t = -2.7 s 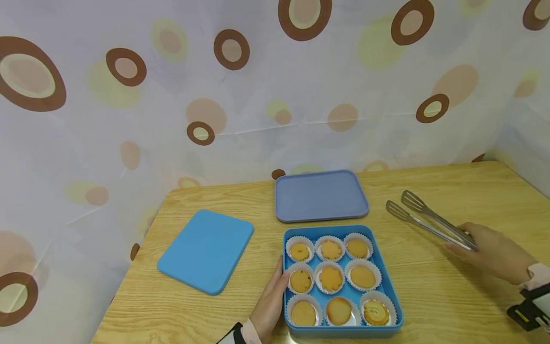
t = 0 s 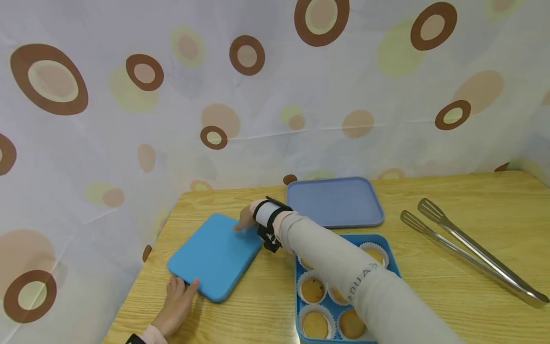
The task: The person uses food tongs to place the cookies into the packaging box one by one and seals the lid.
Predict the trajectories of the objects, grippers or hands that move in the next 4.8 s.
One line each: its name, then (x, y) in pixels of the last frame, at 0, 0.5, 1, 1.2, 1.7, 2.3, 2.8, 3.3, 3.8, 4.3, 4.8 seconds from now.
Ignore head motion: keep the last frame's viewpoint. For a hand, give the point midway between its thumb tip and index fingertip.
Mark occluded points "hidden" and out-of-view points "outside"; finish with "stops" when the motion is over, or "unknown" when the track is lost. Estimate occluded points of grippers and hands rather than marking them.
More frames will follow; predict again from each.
bright blue square box lid: (215, 255) (220, 228) (271, 220) (310, 238) (353, 280) (353, 285) stops
left hand: (198, 272) (194, 237) (235, 219) (265, 230) (305, 262) (306, 266) (307, 265) (306, 265) (304, 264) (303, 249) (305, 251)
right hand: (247, 227) (261, 204) (313, 213) (348, 227) (401, 270) (399, 277) (397, 277) (396, 277) (400, 275) (397, 249) unknown

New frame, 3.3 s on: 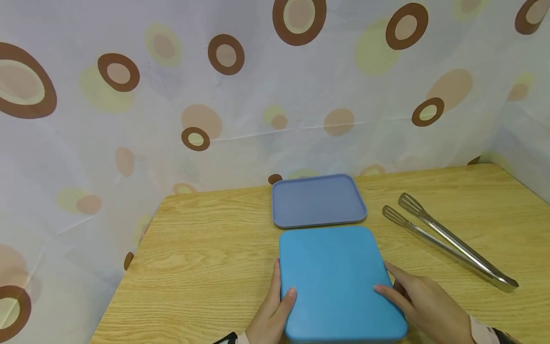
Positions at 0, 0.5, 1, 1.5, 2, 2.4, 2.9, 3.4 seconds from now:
left hand: (291, 264) (289, 263) (288, 248) (291, 249) (289, 232) (294, 231) (294, 230) unknown
right hand: (378, 270) (381, 269) (379, 243) unknown

